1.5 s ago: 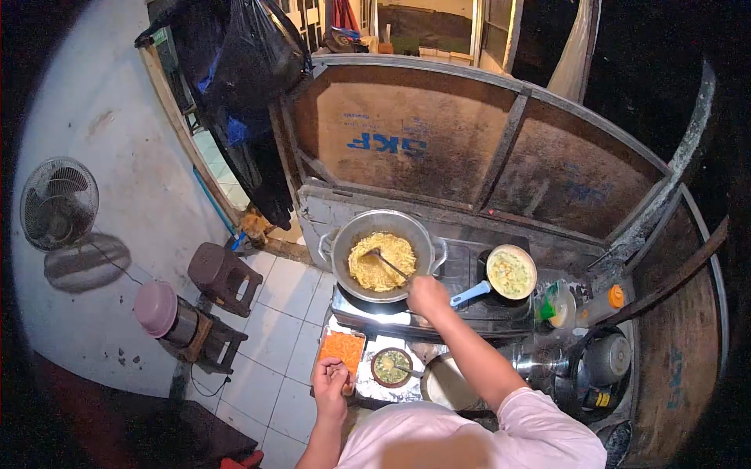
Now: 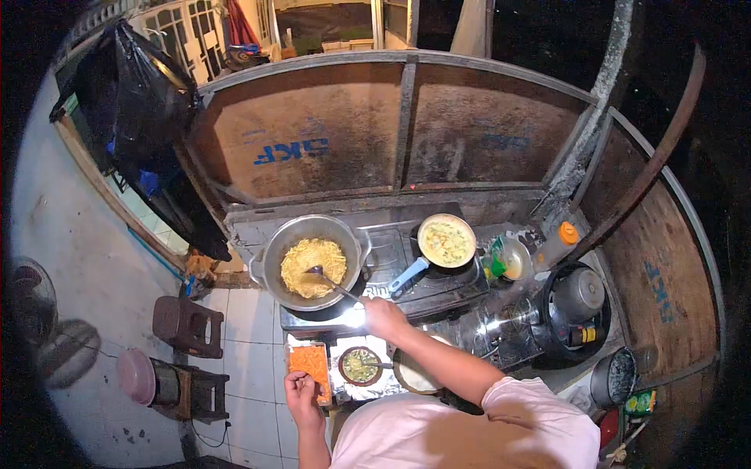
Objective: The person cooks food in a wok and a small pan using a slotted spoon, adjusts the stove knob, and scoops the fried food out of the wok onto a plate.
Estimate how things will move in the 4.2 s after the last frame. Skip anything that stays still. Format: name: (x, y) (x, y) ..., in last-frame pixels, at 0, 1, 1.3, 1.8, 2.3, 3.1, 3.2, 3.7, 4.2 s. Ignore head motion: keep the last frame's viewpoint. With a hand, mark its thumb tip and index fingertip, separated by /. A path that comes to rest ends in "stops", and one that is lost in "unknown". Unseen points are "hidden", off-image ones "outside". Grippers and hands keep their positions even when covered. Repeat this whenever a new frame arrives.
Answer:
metal slotted spoon: (329, 281) (324, 265) (326, 277) (431, 236) (453, 244) (441, 224) (442, 223) (448, 217) (460, 216)
left hand: (311, 381)/(303, 374) (317, 391)/(308, 384) (327, 385)/(319, 378) (359, 374)/(352, 366) (362, 364)/(356, 357) (343, 367)/(335, 362) (343, 368)/(335, 363) (335, 369)/(328, 364) (335, 365)/(329, 361)
right hand: (371, 314)/(367, 303) (365, 287)/(365, 285) (373, 295)/(369, 293) (474, 256)/(472, 257) (483, 249)/(481, 245) (463, 218)/(459, 212) (463, 214)/(459, 209) (464, 203)/(458, 198) (475, 202)/(470, 196)

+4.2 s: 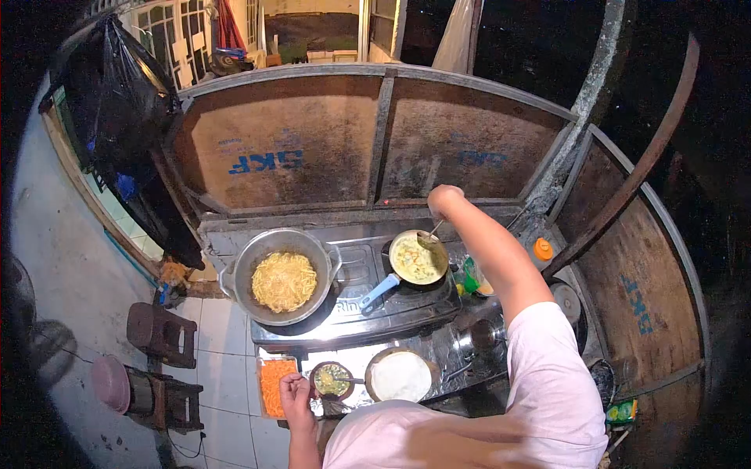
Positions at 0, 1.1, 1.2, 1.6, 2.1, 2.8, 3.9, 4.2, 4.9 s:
metal slotted spoon: (432, 233) (442, 246) (415, 237) (289, 280) (301, 286) (292, 266) (432, 262) (424, 259) (442, 265)
right hand: (447, 219)/(442, 213) (464, 225)/(466, 226) (452, 223)/(454, 222) (340, 276)/(339, 273) (338, 287)/(340, 288) (343, 281)/(341, 277) (472, 277)/(470, 274) (463, 270)/(460, 269) (491, 256)/(483, 253)

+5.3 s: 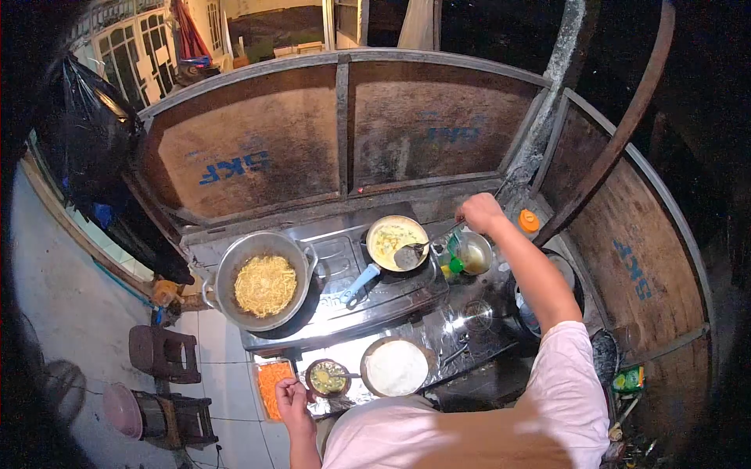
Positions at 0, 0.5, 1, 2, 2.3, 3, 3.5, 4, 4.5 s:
metal slotted spoon: (425, 244) (428, 239) (430, 233) (422, 214) (419, 211) (409, 205) (407, 204) (423, 214) (428, 228)
left hand: (301, 388)/(294, 383) (299, 386)/(293, 380) (297, 382)/(291, 379) (291, 386)/(285, 382) (289, 388)/(283, 385) (287, 392)/(280, 389) (286, 392)/(279, 389) (293, 386)/(286, 381) (303, 386)/(295, 381)
right hand: (468, 219)/(462, 219) (467, 209)/(464, 210) (463, 197)/(463, 198) (433, 178)/(435, 179) (427, 175)/(430, 177) (414, 171)/(416, 172) (422, 174)/(422, 175) (463, 211)/(463, 210) (472, 215)/(471, 212)

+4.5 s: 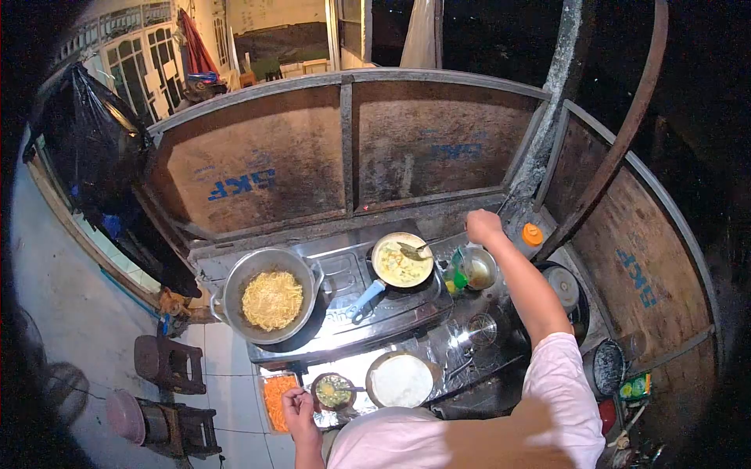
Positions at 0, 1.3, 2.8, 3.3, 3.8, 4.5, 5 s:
metal slotted spoon: (431, 244) (401, 225) (287, 307) (286, 302) (265, 298) (273, 286) (269, 283)
left hand: (308, 397)/(300, 392) (291, 406)/(285, 404) (287, 422)/(280, 417) (284, 426)/(275, 421) (285, 424)/(278, 418) (276, 433)/(268, 428) (276, 431)/(269, 426)
right hand: (474, 230)/(473, 228) (414, 188)/(416, 190) (290, 278)/(294, 277) (301, 296)/(305, 296) (281, 284)/(287, 285) (293, 271)/(297, 270) (295, 268)/(301, 265)

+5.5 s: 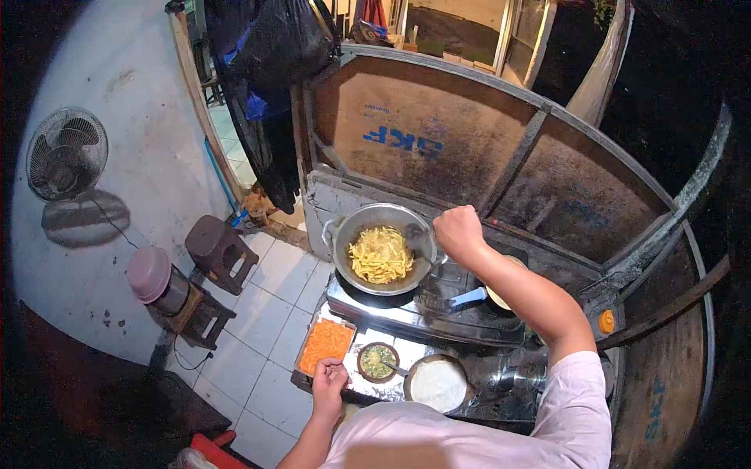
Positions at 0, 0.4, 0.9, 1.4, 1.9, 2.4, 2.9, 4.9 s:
metal slotted spoon: (420, 238) (412, 245) (404, 238) (415, 259) (410, 265) (408, 239) (395, 244) (426, 227)
right hand: (443, 229)/(447, 230) (437, 241)/(438, 242) (442, 245)/(446, 243) (434, 223)/(436, 223) (428, 260)/(428, 257) (436, 240)/(438, 241) (427, 243)/(432, 245) (441, 228)/(444, 232)

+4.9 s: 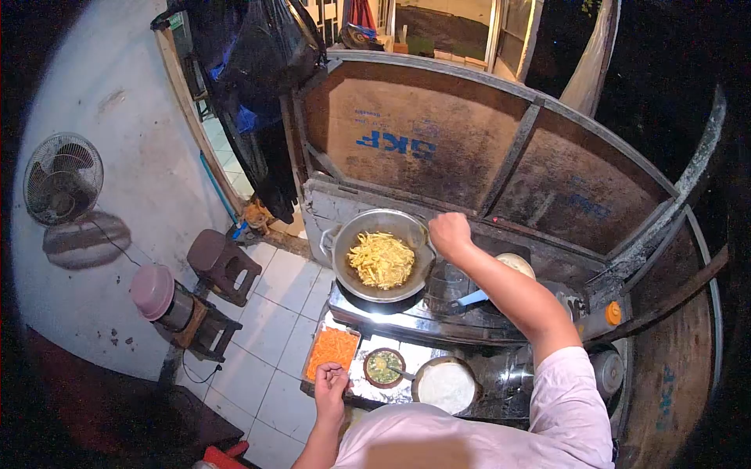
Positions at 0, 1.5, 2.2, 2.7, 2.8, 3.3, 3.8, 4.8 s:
metal slotted spoon: (422, 232) (430, 257) (415, 271) (406, 273) (417, 283) (420, 269) (410, 284) (406, 262)
right hand: (438, 232)/(441, 235) (481, 268)/(479, 262) (452, 289)/(451, 285) (443, 298)/(442, 296) (456, 309)/(456, 307) (458, 304)/(455, 298) (446, 311)/(447, 310) (441, 290)/(440, 288)

